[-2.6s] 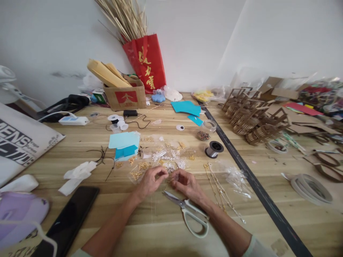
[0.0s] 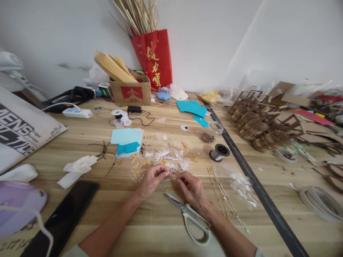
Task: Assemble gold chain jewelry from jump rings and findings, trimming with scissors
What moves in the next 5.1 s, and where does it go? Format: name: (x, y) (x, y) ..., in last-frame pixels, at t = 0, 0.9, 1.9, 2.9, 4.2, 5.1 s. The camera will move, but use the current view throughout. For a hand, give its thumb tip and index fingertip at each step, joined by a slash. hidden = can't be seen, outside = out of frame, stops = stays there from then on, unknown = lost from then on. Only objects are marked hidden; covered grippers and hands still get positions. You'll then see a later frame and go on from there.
left hand: (171, 172)/(169, 175) (170, 171)/(169, 174) (176, 185)/(176, 179) (176, 184)/(175, 186) (178, 187)/(175, 188) (176, 184)/(176, 185)
right hand: (179, 180)/(176, 182) (179, 179)/(177, 175) (176, 178)/(176, 182) (177, 177)/(177, 183) (177, 178)/(177, 185) (179, 176)/(180, 184)

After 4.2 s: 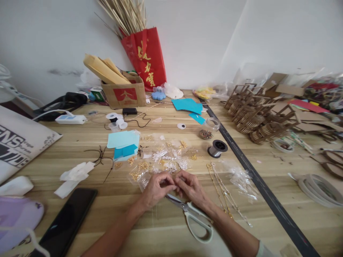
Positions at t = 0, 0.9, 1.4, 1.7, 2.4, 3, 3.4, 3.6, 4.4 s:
left hand: (177, 187)/(174, 189) (176, 184)/(175, 185) (179, 186)/(176, 186) (177, 185)/(175, 185) (178, 184)/(176, 187) (178, 185)/(174, 185) (173, 178)/(171, 181) stops

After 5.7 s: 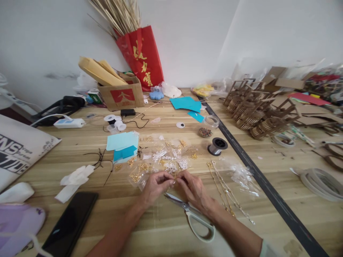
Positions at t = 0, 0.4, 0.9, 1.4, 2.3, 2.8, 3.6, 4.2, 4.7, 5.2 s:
left hand: (174, 181)/(174, 183) (177, 185)/(175, 180) (176, 186)/(176, 180) (175, 183)/(177, 179) (178, 187)/(175, 182) (178, 184)/(175, 181) (177, 185)/(174, 184) (177, 187)/(175, 182) (175, 184)/(175, 182) (174, 183)/(174, 178)

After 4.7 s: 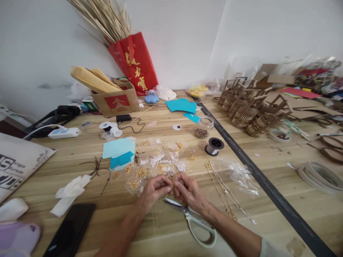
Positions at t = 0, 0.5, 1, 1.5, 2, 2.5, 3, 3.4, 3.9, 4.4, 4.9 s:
left hand: (173, 188)/(173, 187) (172, 187)/(172, 182) (171, 185)/(171, 180) (171, 184)/(170, 181) (170, 183)/(170, 182) stops

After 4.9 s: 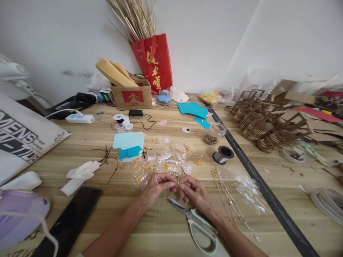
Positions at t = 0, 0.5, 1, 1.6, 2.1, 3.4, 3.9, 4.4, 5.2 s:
small gold ring: (177, 183) (178, 184) (178, 186) (177, 190) stops
left hand: (176, 185)/(176, 184) (175, 184)/(175, 184) (176, 184)/(177, 188) (176, 188)/(176, 191) stops
right hand: (181, 185)/(179, 190) (181, 184)/(181, 189) (181, 186)/(181, 191) (181, 190)/(180, 195) stops

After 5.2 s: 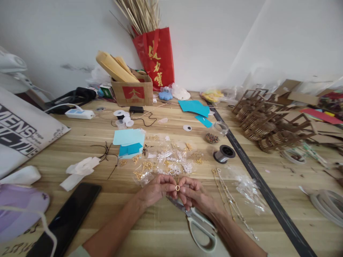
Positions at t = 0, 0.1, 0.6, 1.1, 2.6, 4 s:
right hand: (180, 189)/(179, 192) (181, 189)/(179, 192) (180, 188)/(179, 191) (180, 184)/(180, 188) (182, 181)/(182, 188) (178, 186)/(178, 179)

